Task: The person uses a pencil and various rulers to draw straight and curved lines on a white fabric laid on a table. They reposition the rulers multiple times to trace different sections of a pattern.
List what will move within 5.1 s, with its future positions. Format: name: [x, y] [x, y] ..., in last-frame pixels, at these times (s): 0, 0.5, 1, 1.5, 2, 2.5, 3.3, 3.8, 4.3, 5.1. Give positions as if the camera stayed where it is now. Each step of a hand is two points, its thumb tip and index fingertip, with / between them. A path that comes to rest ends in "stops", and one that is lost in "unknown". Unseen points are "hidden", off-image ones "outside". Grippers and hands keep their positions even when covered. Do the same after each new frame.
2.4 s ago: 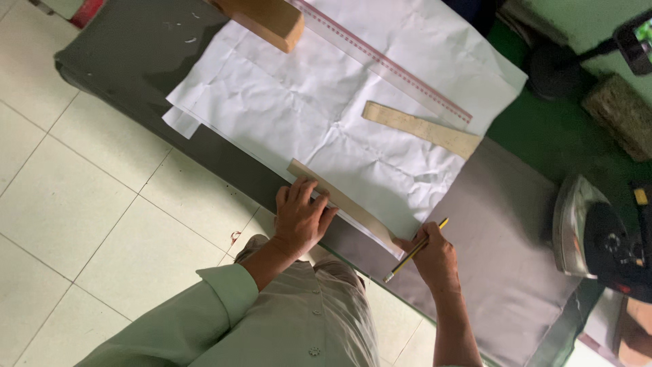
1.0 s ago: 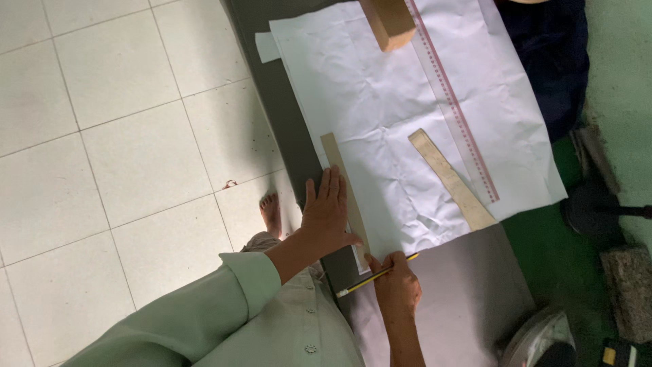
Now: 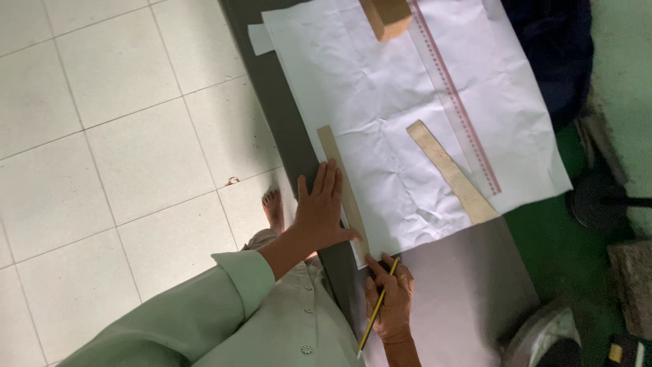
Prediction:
yellow and black pencil: [378, 307] [382, 303] [381, 230] [374, 226] [353, 166] [377, 183] [394, 290] [398, 237] [394, 300] [373, 293]
left hand: [361, 239]/[341, 171] [360, 240]/[341, 171] [360, 240]/[340, 172] [357, 240]/[339, 172] [358, 240]/[340, 170] [358, 242]/[338, 172] [361, 241]/[340, 171] [362, 241]/[341, 173] [361, 240]/[341, 171] [353, 255]/[356, 250]
right hand: [371, 280]/[369, 263] [372, 276]/[368, 274] [359, 202]/[358, 196] [354, 199]/[354, 191] [337, 147]/[334, 139] [352, 176]/[349, 174] [384, 256]/[388, 239] [375, 213]/[369, 205] [381, 266]/[372, 260] [370, 269]/[375, 261]

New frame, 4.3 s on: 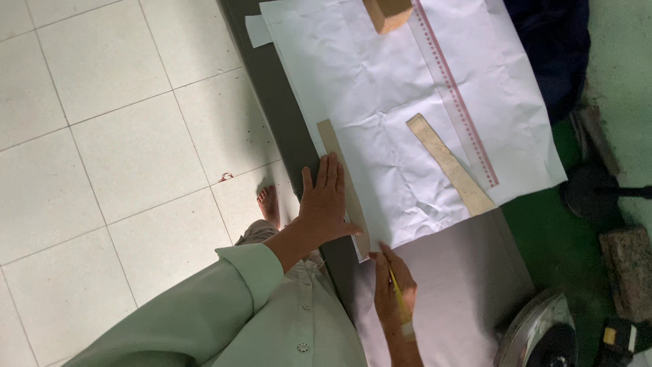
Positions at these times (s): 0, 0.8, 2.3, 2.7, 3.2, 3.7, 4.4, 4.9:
yellow and black pencil: [396, 292] [375, 285] [370, 307] [385, 294] [388, 292] [389, 293] [378, 312] [379, 313]
left hand: [361, 234]/[341, 165] [353, 248]/[357, 244] [357, 249]/[373, 249] [347, 250]/[370, 252] [345, 249]/[370, 251] [345, 250]/[370, 252] [363, 253]/[366, 250] [360, 245]/[366, 251]
right hand: [383, 258]/[373, 253] [372, 262]/[377, 254] [369, 273]/[370, 271] [380, 258]/[383, 253] [380, 255]/[382, 250] [380, 256]/[381, 250] [370, 275]/[371, 270] [371, 276]/[371, 270]

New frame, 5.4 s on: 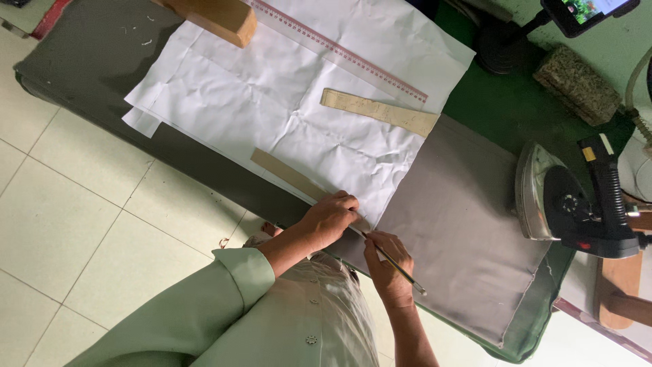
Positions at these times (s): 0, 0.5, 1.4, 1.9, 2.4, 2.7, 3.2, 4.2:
yellow and black pencil: [394, 264] [378, 253] [339, 228] [341, 224] [301, 198] [282, 188] [289, 209] [376, 256]
curved cardboard template with red printed side: [312, 190] [305, 186] [312, 182] [309, 174] [301, 171] stops
left hand: [348, 219]/[353, 223] [323, 196]/[310, 198] [290, 180]/[300, 192] [266, 154]/[262, 161] [266, 157]/[285, 174] [267, 162]/[272, 173] [267, 159]/[287, 171] [261, 161]/[286, 174]
right hand: [371, 241]/[368, 238] [352, 231]/[349, 226] [317, 204]/[315, 199] [315, 200]/[315, 194] [280, 175]/[278, 170] [263, 166]/[262, 161] [275, 180]/[272, 175] [366, 222]/[367, 219]

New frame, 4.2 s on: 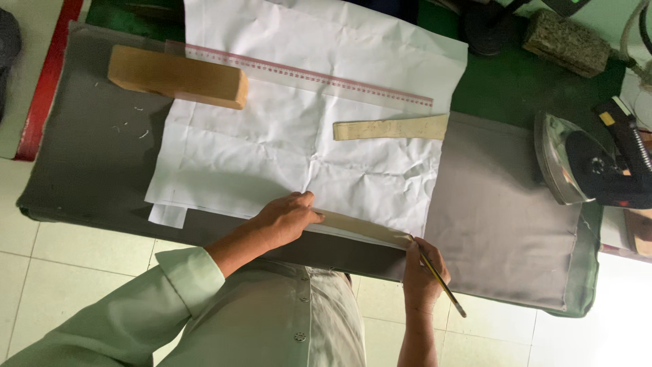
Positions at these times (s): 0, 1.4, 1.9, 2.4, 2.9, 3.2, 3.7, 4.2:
yellow and black pencil: [438, 276] [368, 212] [389, 247] [389, 227] [335, 241] [363, 233] [375, 236] [385, 236]
curved cardboard template with red printed side: [346, 223] [267, 163] stops
clear ruler with pink scale: [301, 79] [301, 79] [296, 74] [290, 101] [256, 179] [271, 206] [282, 212] [295, 212]
left hand: [295, 217]/[322, 221] [312, 150]/[281, 165] [296, 67]/[313, 64] [283, 106]/[287, 66] [258, 166]/[267, 155] [270, 198]/[265, 189] [283, 221]/[281, 201] [250, 213]/[244, 189]
right hand: [417, 246]/[415, 241] [359, 218]/[359, 236] [382, 255]/[376, 267] [373, 241]/[393, 225] [334, 238]/[342, 229] [364, 239]/[382, 226] [376, 246]/[392, 230] [380, 243]/[392, 231]

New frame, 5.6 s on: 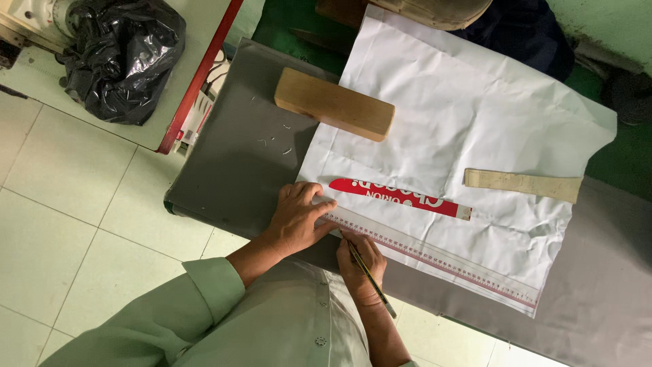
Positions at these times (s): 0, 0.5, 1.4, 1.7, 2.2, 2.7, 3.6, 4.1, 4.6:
yellow and black pencil: [371, 278] [371, 279] [448, 333] [478, 252] [544, 240] [452, 277] [443, 275] stops
curved cardboard template with red printed side: [400, 197] [400, 197] [400, 197] [400, 197] [404, 198] [401, 249] [388, 247] stops
clear ruler with pink scale: [413, 248] [411, 248] [414, 228] [459, 113] [514, 144] [523, 165] stops
left hand: [336, 224]/[333, 206] [334, 225]/[332, 206] [402, 225]/[398, 221] [487, 215]/[470, 211] [370, 200]/[365, 198] [364, 258]/[371, 252] [377, 276]/[370, 251] [377, 276]/[369, 250] [320, 234]/[314, 218]
right hand: [346, 239]/[344, 233] [344, 238]/[342, 233] [440, 290]/[429, 282] [465, 244]/[490, 236] [523, 230]/[559, 214] [435, 258]/[454, 265] [419, 259]/[443, 264] [418, 260]/[439, 264] [421, 258]/[445, 260]

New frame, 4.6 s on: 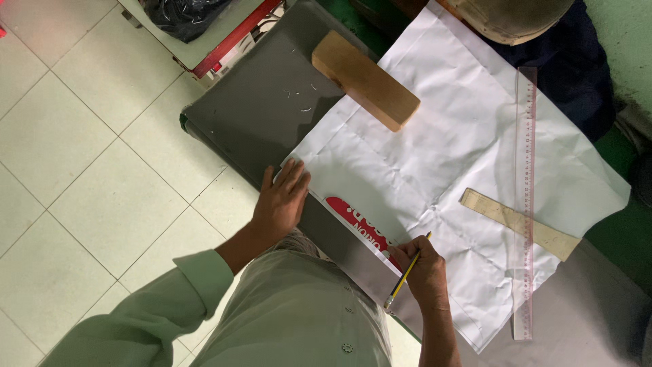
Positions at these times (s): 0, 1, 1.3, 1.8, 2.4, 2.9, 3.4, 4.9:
yellow and black pencil: [407, 271] [407, 270] [431, 284] [431, 285] [425, 283] [426, 291] [427, 286] [427, 293]
curved cardboard template with red printed side: [368, 232] [368, 230] [378, 237] [383, 237] [382, 238] [387, 243] [379, 245] [374, 257]
left hand: [308, 191]/[308, 174] [351, 254]/[351, 224] [358, 261]/[364, 227] [362, 266]/[364, 225] [364, 268]/[372, 233] [371, 270]/[374, 233] [376, 249]/[360, 219] [378, 242]/[346, 219]
right hand: [393, 252]/[414, 260] [391, 250]/[414, 259] [409, 268]/[432, 270] [422, 266]/[440, 278] [417, 266]/[431, 277] [418, 276]/[432, 281] [415, 274]/[432, 280] [417, 280]/[429, 284]

